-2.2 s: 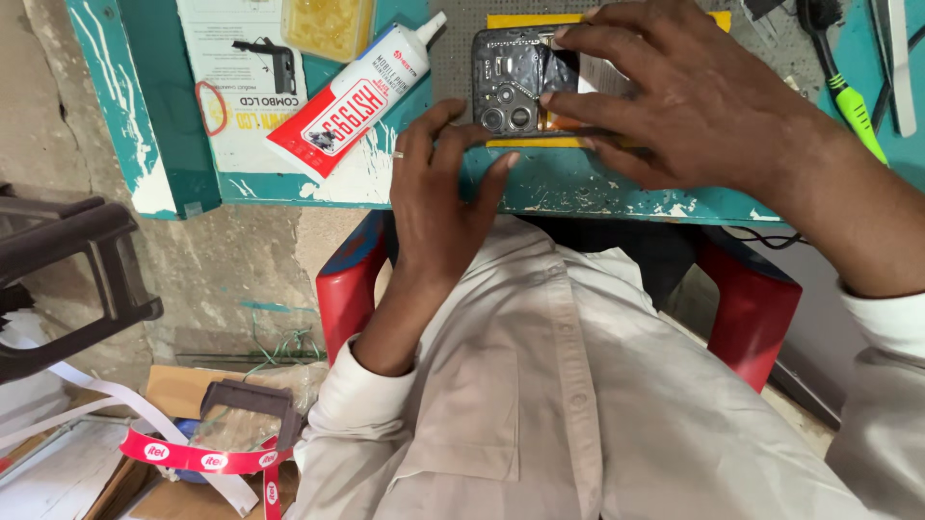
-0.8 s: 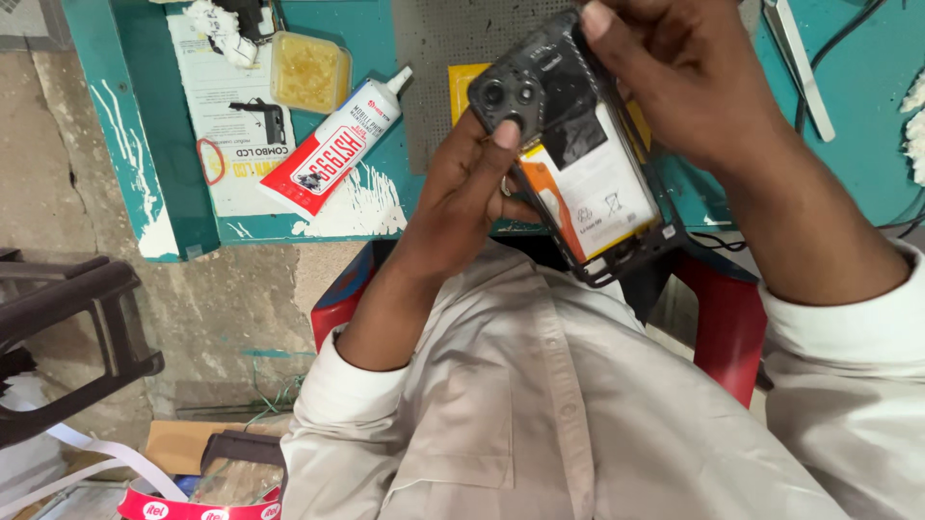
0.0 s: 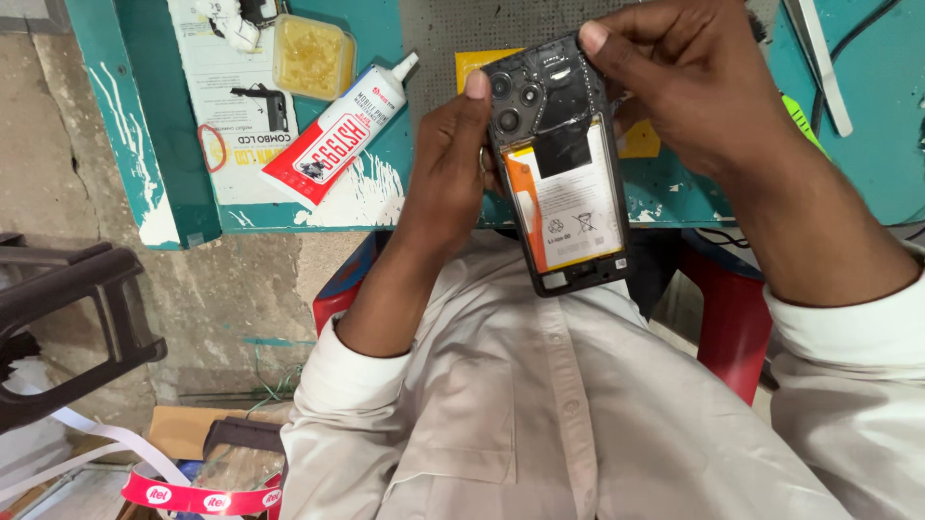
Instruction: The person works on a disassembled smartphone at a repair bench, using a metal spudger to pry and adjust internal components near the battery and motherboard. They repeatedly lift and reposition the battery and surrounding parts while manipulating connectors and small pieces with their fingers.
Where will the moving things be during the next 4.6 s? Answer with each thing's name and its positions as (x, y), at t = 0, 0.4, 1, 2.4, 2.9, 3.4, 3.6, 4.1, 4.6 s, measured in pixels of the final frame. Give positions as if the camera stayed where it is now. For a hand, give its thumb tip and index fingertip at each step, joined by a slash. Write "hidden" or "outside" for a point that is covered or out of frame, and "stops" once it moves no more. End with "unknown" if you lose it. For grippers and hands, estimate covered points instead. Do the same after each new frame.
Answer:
opened smartphone with exposed battery: (561, 166) (562, 150) (547, 134) (570, 76) (558, 106) (584, 109) (543, 70) (527, 81) (495, 78)
black phone back frame with camera cover: (556, 144) (558, 132) (541, 119) (570, 52) (562, 85) (595, 98) (546, 49) (527, 59) (489, 52)
left hand: (473, 85)/(527, 127) (474, 78)/(521, 114) (518, 90)/(521, 79) (526, 159)/(527, 138) (514, 147)/(521, 124) (526, 118)/(531, 104) (496, 94)/(509, 85) (441, 72)/(535, 55) (410, 53)/(500, 33)
right hand: (591, 37)/(568, 62) (595, 94)/(589, 97) (603, 162)/(592, 157) (617, 162)/(600, 152) (598, 186)/(608, 174) (705, 44)/(669, 21) (641, 119)/(633, 63) (604, 162)/(592, 106) (551, 219)/(550, 182)

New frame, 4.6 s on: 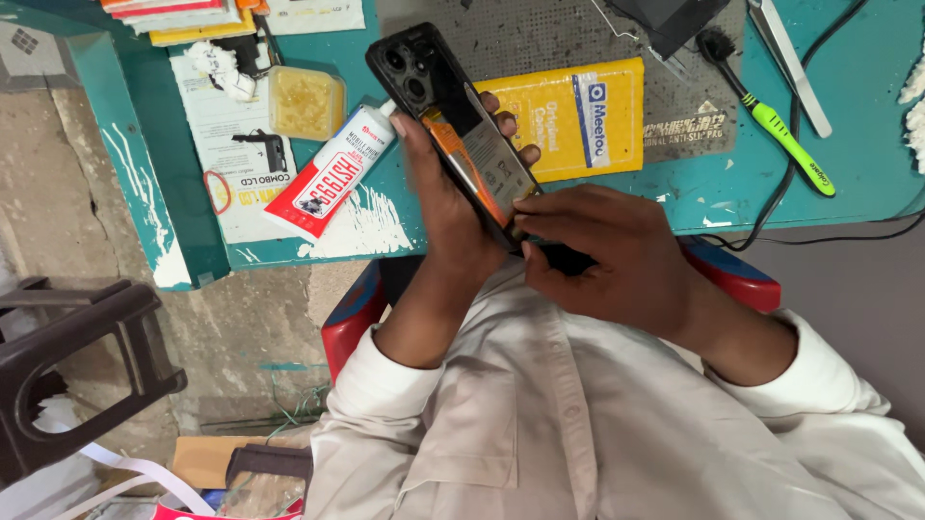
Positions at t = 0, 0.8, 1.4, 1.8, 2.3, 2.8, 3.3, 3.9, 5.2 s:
opened smartphone with exposed battery: (465, 139) (475, 133) (491, 137) (521, 119) (531, 156) (567, 118) (451, 103) (421, 101) (450, 86)
black phone back frame with camera cover: (457, 118) (466, 115) (483, 123) (514, 104) (531, 156) (576, 119) (438, 79) (411, 85) (440, 64)
left hand: (391, 127)/(468, 97) (412, 132)/(478, 92) (451, 128)/(441, 71) (490, 131)/(482, 67) (594, 152)/(491, 62) (628, 174)/(512, 82) (359, 97)/(448, 27) (343, 121)/(415, 55) (339, 75)/(468, 26)
right hand: (529, 252)/(522, 222) (528, 256)/(521, 207) (526, 244)/(530, 199) (508, 161)/(517, 39) (487, 97)/(497, 21) (524, 40)/outside (532, 237)/(517, 188) (526, 248)/(513, 215) (547, 229)/(521, 210)

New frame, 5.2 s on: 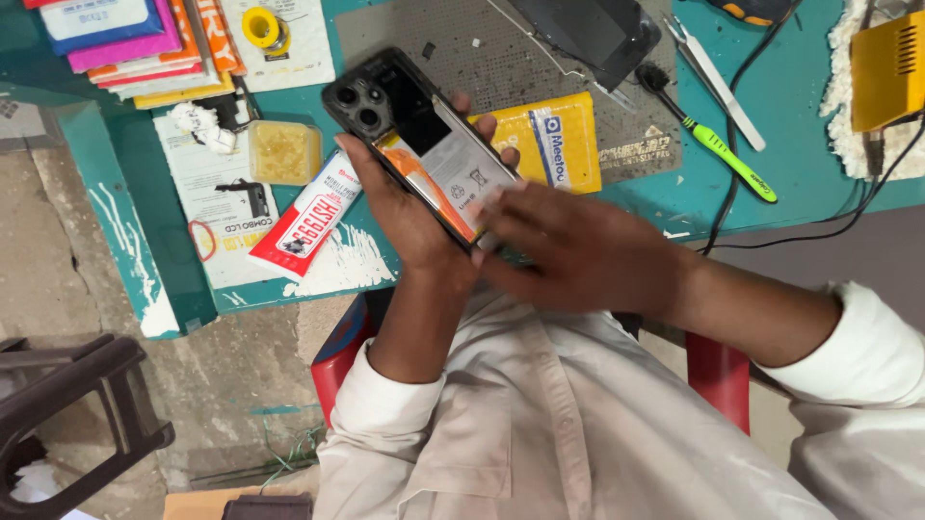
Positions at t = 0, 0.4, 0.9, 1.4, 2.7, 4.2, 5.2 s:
opened smartphone with exposed battery: (426, 149) (453, 155) (479, 162) (451, 157) (452, 159) (475, 191) (485, 168)
black phone back frame with camera cover: (416, 133) (436, 155) (483, 179) (456, 161) (452, 159) (474, 213) (461, 154)
left hand: (335, 147)/(436, 100) (300, 167)/(407, 79) (426, 118)/(486, 117) (406, 105)/(459, 139) (416, 156)/(417, 111) (401, 151)/(510, 138) (486, 219)/(487, 194)
right hand: (519, 255)/(494, 242) (565, 132)/(572, 78) (507, 232)/(506, 228) (517, 264)/(509, 242) (490, 220)/(513, 198) unknown

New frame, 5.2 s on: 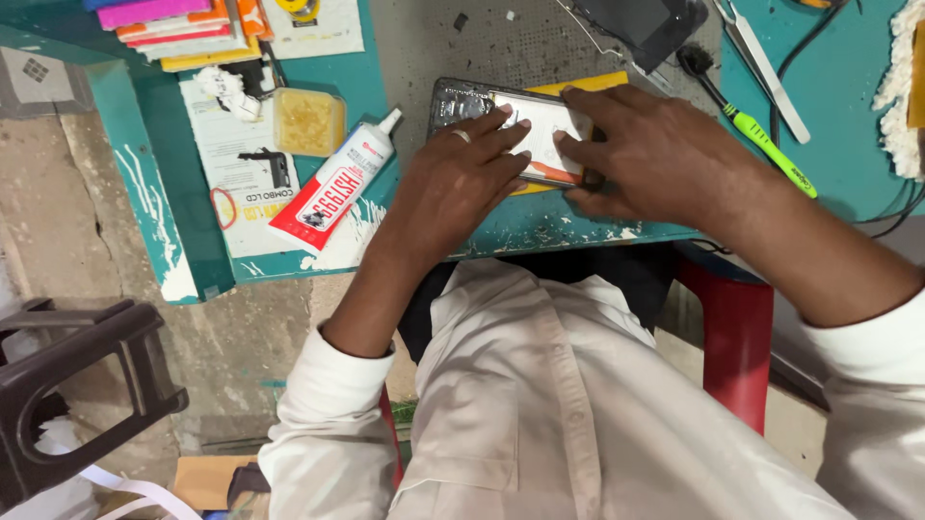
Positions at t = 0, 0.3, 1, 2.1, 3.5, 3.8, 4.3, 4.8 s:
opened smartphone with exposed battery: (523, 133) (528, 134) (532, 134) (513, 128) (494, 106) (497, 106) (501, 120) (482, 132)
black phone back frame with camera cover: (499, 116) (493, 116) (514, 120) (521, 121) (503, 106) (505, 107) (519, 116) (480, 121)
left hand: (520, 187)/(524, 160) (521, 180)/(517, 164) (536, 186)/(516, 172) (496, 166)/(425, 133) (527, 123)/(504, 87) (538, 139)/(479, 87) (566, 171)/(467, 92) (521, 184)/(515, 102)
right hand: (572, 199)/(572, 144) (587, 189)/(600, 155) (604, 194)/(585, 148) (590, 185)/(581, 148) (574, 206)/(558, 152) (577, 202)/(570, 172) (581, 203)/(579, 158) (543, 230)/(555, 184)

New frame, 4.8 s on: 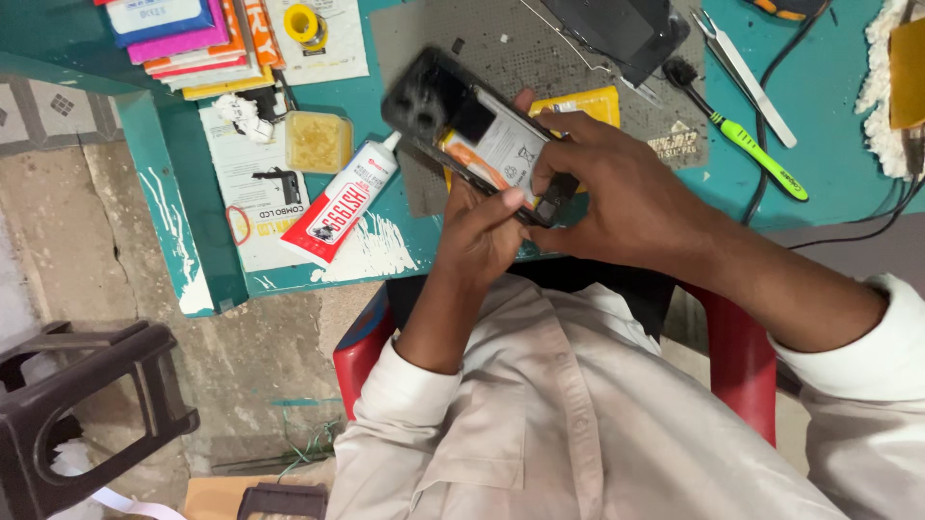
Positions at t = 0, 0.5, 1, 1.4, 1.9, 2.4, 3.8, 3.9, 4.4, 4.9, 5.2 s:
opened smartphone with exposed battery: (480, 142) (493, 144) (498, 141) (508, 153) (509, 159) (513, 161) (513, 162) (513, 162) (513, 162) (517, 170) (517, 170)
black phone back frame with camera cover: (471, 123) (467, 58) (411, 2) (411, 2) (411, 2) (411, 2) (411, 2) (411, 2) (411, 2) hidden hidden
thin white antenna cable: (578, 55) (578, 55) (578, 55) (546, 16) (528, 74) (510, 130) (505, 188) (502, 186) (487, 151) (471, 114) (474, 117)
left hand: (517, 191)/(512, 113) (480, 259)/(473, 191) (474, 203)/(446, 129) (512, 198)/(440, 99) (463, 198)/(433, 150) (490, 206)/(463, 161) (509, 220)/(504, 216) (503, 215)/(501, 214) (487, 197)/(451, 163) (491, 211)/(465, 153) (490, 218)/(469, 154)
right hand: (539, 236)/(551, 191) (556, 186)/(564, 128) (597, 9)/(602, 11) (589, 68)/(599, 71) (586, 138)/(596, 132) (556, 170)/(553, 150) (536, 222)/(536, 197) (526, 221)/(526, 198) (538, 145)/(548, 138) (530, 128)/(529, 123) (537, 131)/(534, 126)

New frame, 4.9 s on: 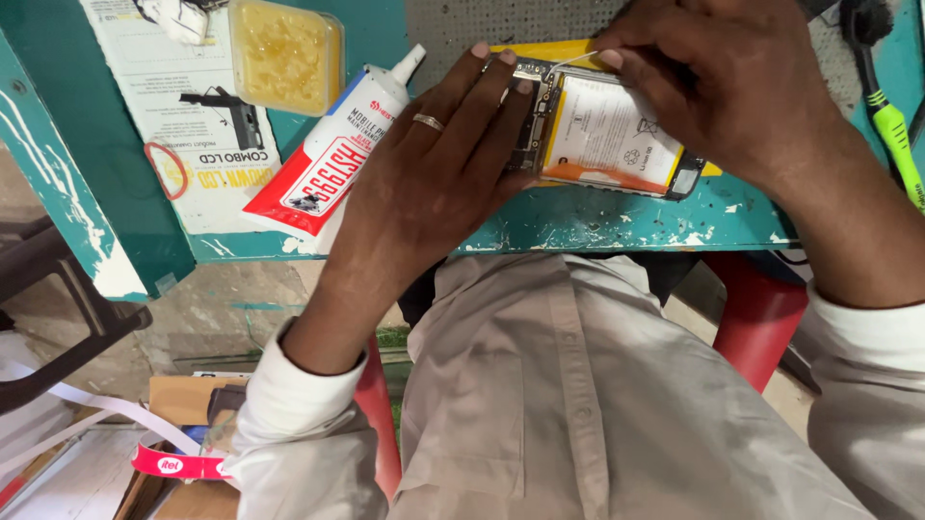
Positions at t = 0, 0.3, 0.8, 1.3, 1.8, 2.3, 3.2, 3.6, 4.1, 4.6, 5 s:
thin white antenna cable: (581, 58) (578, 58) (577, 60) (576, 57) (598, 48) (604, 54) (604, 53) (600, 53) (606, 52) (619, 52) (625, 51)
left hand: (534, 176)/(516, 85) (531, 185)/(521, 89) (528, 185)/(529, 80) (519, 161)/(522, 80) (525, 170)/(518, 82) (524, 185)/(511, 81) (530, 181)/(523, 84) (528, 189)/(529, 82) (528, 182)/(524, 86) (500, 141)/(521, 75) (505, 147)/(524, 78)
right hand: (620, 59)/(621, 51) (626, 64)/(625, 55) (626, 67)/(626, 58) (609, 64)/(613, 54) (563, 74)/(555, 64) (565, 69)/(571, 63) (571, 79)/(576, 67) (568, 76)/(576, 62) (567, 77)/(569, 63) (570, 77)/(582, 62) (576, 75)/(586, 55)

